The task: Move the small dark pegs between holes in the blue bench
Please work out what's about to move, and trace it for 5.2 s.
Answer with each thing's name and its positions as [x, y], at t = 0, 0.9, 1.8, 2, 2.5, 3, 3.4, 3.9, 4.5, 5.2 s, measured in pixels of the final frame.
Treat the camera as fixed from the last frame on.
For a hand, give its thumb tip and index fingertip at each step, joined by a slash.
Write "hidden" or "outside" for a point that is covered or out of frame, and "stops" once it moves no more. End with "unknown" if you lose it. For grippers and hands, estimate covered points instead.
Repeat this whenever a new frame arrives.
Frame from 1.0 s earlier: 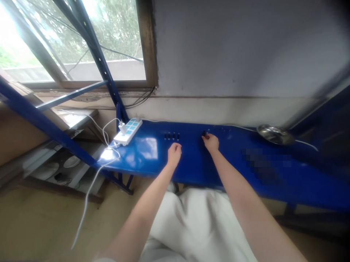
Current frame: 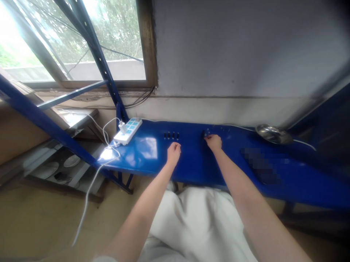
small dark peg: [178, 135] [181, 140] [185, 140] [183, 144] [182, 148] [180, 151] [177, 150] [177, 149] [183, 151] [204, 140]
right hand: [205, 139]/[206, 139] [180, 143]/[181, 139] [185, 141]/[183, 138] [187, 145]/[184, 142] [190, 143]/[187, 146] [187, 145]/[186, 150] [187, 145]/[185, 143] [189, 144]/[187, 143] [181, 149]/[180, 150] [201, 140]/[202, 141]

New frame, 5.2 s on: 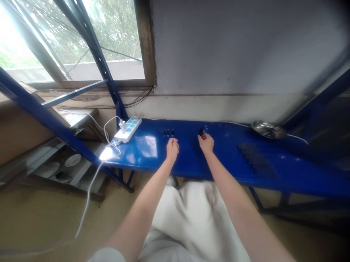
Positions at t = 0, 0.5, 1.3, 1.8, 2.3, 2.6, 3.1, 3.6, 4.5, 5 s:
small dark peg: [173, 132] [173, 132] [173, 132] [173, 132] [174, 132] [174, 132] [191, 133] [191, 127] [181, 128] [177, 127]
left hand: [175, 140]/[178, 142] [175, 141]/[179, 142] [176, 141]/[179, 142] [179, 142]/[181, 140] [179, 137]/[172, 126] [175, 136]/[172, 128] [187, 129]/[190, 131] [189, 124]/[191, 126] [182, 123]/[183, 130] [177, 123]/[178, 127]
right hand: [199, 136]/[200, 138] [201, 136]/[201, 138] [203, 137]/[205, 137] [205, 139]/[203, 135] [201, 142]/[198, 139] [200, 143]/[197, 139] [201, 136]/[198, 139] [200, 122]/[197, 137] [192, 124]/[192, 137] [188, 130]/[187, 130]

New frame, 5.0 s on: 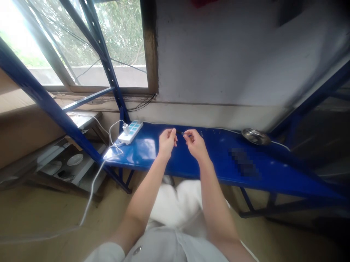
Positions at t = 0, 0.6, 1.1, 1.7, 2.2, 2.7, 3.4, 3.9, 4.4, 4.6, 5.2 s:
small dark peg: [176, 132] [174, 131] [188, 138] [196, 140] stops
small dark peg: [168, 136] [168, 136] [168, 136] [168, 136] [168, 136] [168, 136] [167, 135] [183, 139] [179, 137] [176, 137] [172, 136]
small translucent tube: [185, 134] [185, 133] [202, 137] [202, 142] [202, 142] [202, 143] [202, 139] stops
small translucent tube: hidden hidden hidden hidden hidden hidden hidden hidden hidden [180, 137] [187, 134]
left hand: [176, 129]/[176, 132] [179, 131]/[178, 132] [192, 140]/[189, 140] [196, 143]/[196, 143] [197, 143]/[196, 144] [189, 140]/[186, 134] [169, 139]/[168, 134] [180, 137]/[181, 139] [176, 135]/[176, 138] [174, 134]/[174, 137] [176, 136]/[173, 137]
right hand: [185, 135]/[184, 134] [187, 138]/[185, 136] [205, 140]/[205, 139] [201, 144]/[201, 144] [202, 144]/[201, 145] [202, 145]/[203, 145] [190, 139]/[192, 145] [189, 136]/[186, 146] [184, 135]/[184, 144] [181, 137]/[181, 140] [190, 139]/[189, 139]

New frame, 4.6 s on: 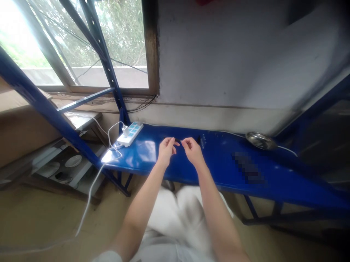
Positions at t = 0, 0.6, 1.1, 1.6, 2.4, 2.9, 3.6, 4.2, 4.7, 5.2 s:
small dark peg: [177, 141] [173, 140] [196, 146] stops
small dark peg: [164, 139] [164, 139] [164, 139] [164, 139] [165, 138] [165, 138] [178, 142] [173, 141] [184, 139] [196, 148]
small translucent tube: [182, 141] [189, 138] [205, 148] stops
small translucent tube: hidden hidden hidden hidden hidden hidden hidden [179, 145] [200, 138] [205, 152]
left hand: [175, 138]/[175, 140] [177, 140]/[174, 141] [198, 150]/[197, 147] [199, 148]/[198, 148] [173, 128]/[172, 127] [164, 142]/[166, 142] [177, 141]/[177, 143] [177, 142]/[175, 141] [189, 141]/[187, 140] [200, 151]/[197, 149]
right hand: [182, 141]/[183, 144] [192, 143]/[191, 143] [205, 150]/[205, 151] [204, 150]/[204, 151] [206, 146]/[206, 147] [184, 143]/[184, 146] [183, 139]/[184, 151] [180, 145]/[178, 144] [197, 143]/[198, 144] [206, 154]/[206, 154]

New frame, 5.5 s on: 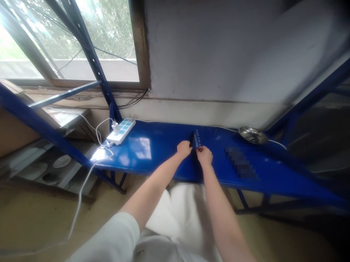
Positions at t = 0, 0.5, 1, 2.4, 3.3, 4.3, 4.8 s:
small dark peg: [191, 141] [191, 141] [191, 141] [191, 141] [191, 141] [191, 141] [179, 142]
small dark peg: [191, 145] [190, 145] [175, 137] [163, 136] [154, 136] stops
small translucent tube: [197, 143] [197, 143] [197, 143] [197, 143] hidden [197, 144] [189, 142]
small translucent tube: [197, 148] [197, 148] [188, 141] [170, 140] hidden hidden hidden
left hand: [192, 147]/[191, 148] [191, 148]/[192, 143] [180, 137]/[180, 136] [166, 138]/[165, 138] [155, 140]/[151, 135] [188, 146]/[192, 142] [180, 142]/[181, 141]
right hand: [198, 149]/[198, 149] [197, 150]/[197, 150] [187, 145]/[187, 146] [171, 141]/[171, 140] [193, 144]/[192, 142] [197, 146]/[199, 146] [190, 147]/[190, 148]

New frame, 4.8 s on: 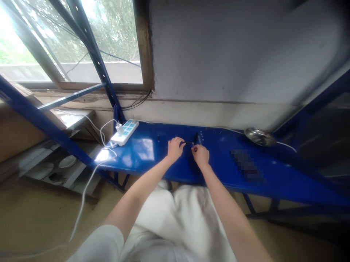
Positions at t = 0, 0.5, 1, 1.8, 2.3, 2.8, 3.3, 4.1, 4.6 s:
small dark peg: [195, 140] [195, 140] [195, 140] [195, 140] [195, 140] [195, 140] [195, 140] [195, 141] [186, 139]
small dark peg: [182, 143] [176, 140] [170, 142] [162, 136] stops
small translucent tube: [193, 144] [185, 143] [177, 145] hidden hidden hidden hidden hidden hidden
left hand: [184, 143]/[184, 143] [177, 140]/[178, 139] [172, 143]/[173, 142] [163, 135]/[164, 135] [161, 137]/[162, 136] [162, 138]/[162, 137] [179, 137]/[181, 135] [194, 144]/[195, 142] [188, 140]/[188, 139]
right hand: [194, 149]/[194, 150] [186, 145]/[186, 147] [180, 145]/[179, 148] [181, 149]/[178, 147] [181, 150]/[178, 148] [182, 150]/[178, 148] [190, 146]/[188, 146] [199, 145]/[201, 146] [195, 146]/[195, 147]

